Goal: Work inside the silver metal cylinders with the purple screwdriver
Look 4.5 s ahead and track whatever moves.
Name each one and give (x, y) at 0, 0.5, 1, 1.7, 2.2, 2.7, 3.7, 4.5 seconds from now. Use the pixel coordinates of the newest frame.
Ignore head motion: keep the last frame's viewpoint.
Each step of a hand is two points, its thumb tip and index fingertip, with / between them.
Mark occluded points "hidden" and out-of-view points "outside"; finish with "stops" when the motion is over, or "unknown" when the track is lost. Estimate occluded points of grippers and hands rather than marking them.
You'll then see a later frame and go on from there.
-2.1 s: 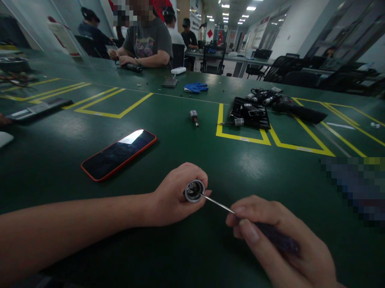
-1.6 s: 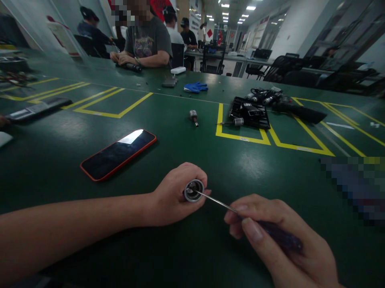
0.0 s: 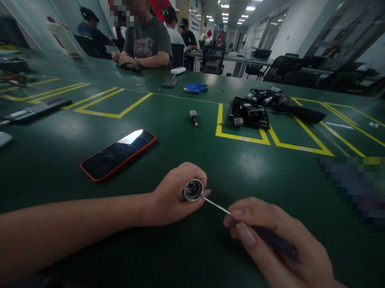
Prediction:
purple screwdriver: (248, 226) (249, 220) (245, 209) (243, 209) (247, 219) (250, 238) (251, 241) (245, 252)
right hand: (242, 231)/(232, 226) (242, 225)/(236, 222) (243, 211)/(236, 213) (242, 211)/(237, 215) (243, 227)/(234, 223) (240, 240)/(228, 235) (242, 240)/(225, 239) (235, 244)/(216, 242)

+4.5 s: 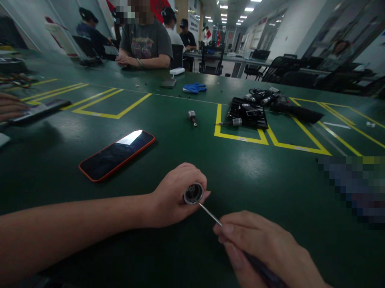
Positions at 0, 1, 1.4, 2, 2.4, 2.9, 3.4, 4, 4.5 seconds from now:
purple screwdriver: (242, 250) (244, 245) (238, 247) (234, 249) (232, 250) (233, 250) (232, 250) (238, 249) (240, 244)
right hand: (232, 242)/(214, 241) (236, 244)/(223, 237) (231, 250)/(219, 244) (225, 243)/(212, 242) (225, 253)/(216, 244) (224, 253)/(215, 244) (225, 251)/(215, 244) (231, 250)/(217, 246) (233, 244)/(216, 241)

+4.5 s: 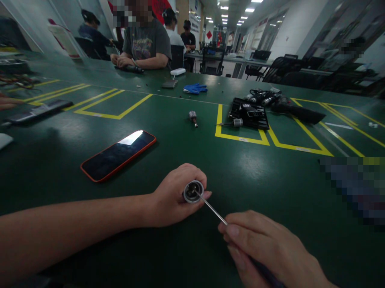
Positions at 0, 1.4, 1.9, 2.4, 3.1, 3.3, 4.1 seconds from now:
silver metal cylinder: (193, 191) (196, 198) (198, 200) (197, 197) stops
purple screwdriver: (242, 242) hidden (237, 257) (243, 253) (251, 248) (253, 248) (250, 245)
left hand: (206, 193)/(201, 193) (207, 198)/(204, 200) (206, 199)/(206, 200) (207, 198)/(204, 198) stops

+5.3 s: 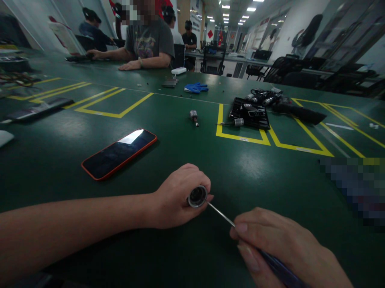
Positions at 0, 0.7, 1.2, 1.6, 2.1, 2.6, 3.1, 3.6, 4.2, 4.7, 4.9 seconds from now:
purple screwdriver: (255, 246) (265, 228) (254, 242) (253, 217) (258, 219) (251, 211) (254, 216) (251, 213) (253, 227) (246, 208) (246, 209)
right hand: (242, 245)/(229, 249) (251, 232)/(245, 223) (237, 241)/(228, 244) (242, 214)/(238, 221) (244, 217)/(241, 221) (243, 207)/(238, 220) (245, 215)/(242, 222) (241, 208)/(238, 219) (241, 229)/(234, 229) (242, 204)/(237, 210) (244, 209)/(238, 215)

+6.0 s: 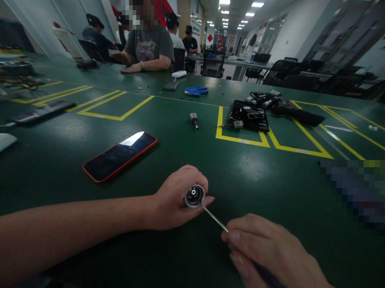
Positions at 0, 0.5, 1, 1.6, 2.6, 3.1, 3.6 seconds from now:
purple screwdriver: (242, 247) (250, 229) (252, 230) (255, 232) (247, 249) (245, 252) (244, 254)
right hand: (232, 250)/(215, 252) (242, 237)/(233, 226) unknown

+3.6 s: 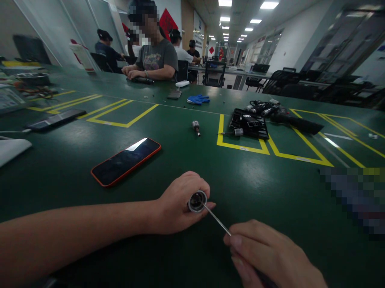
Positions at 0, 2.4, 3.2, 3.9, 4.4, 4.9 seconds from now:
purple screwdriver: (241, 248) (256, 249) (249, 246) (240, 240) (241, 242) (241, 234)
right hand: (232, 251)/(222, 250) (250, 245)/(241, 249) (245, 249)/(235, 253) (240, 247)/(227, 243) (240, 246)/(226, 243) (239, 241)/(230, 235)

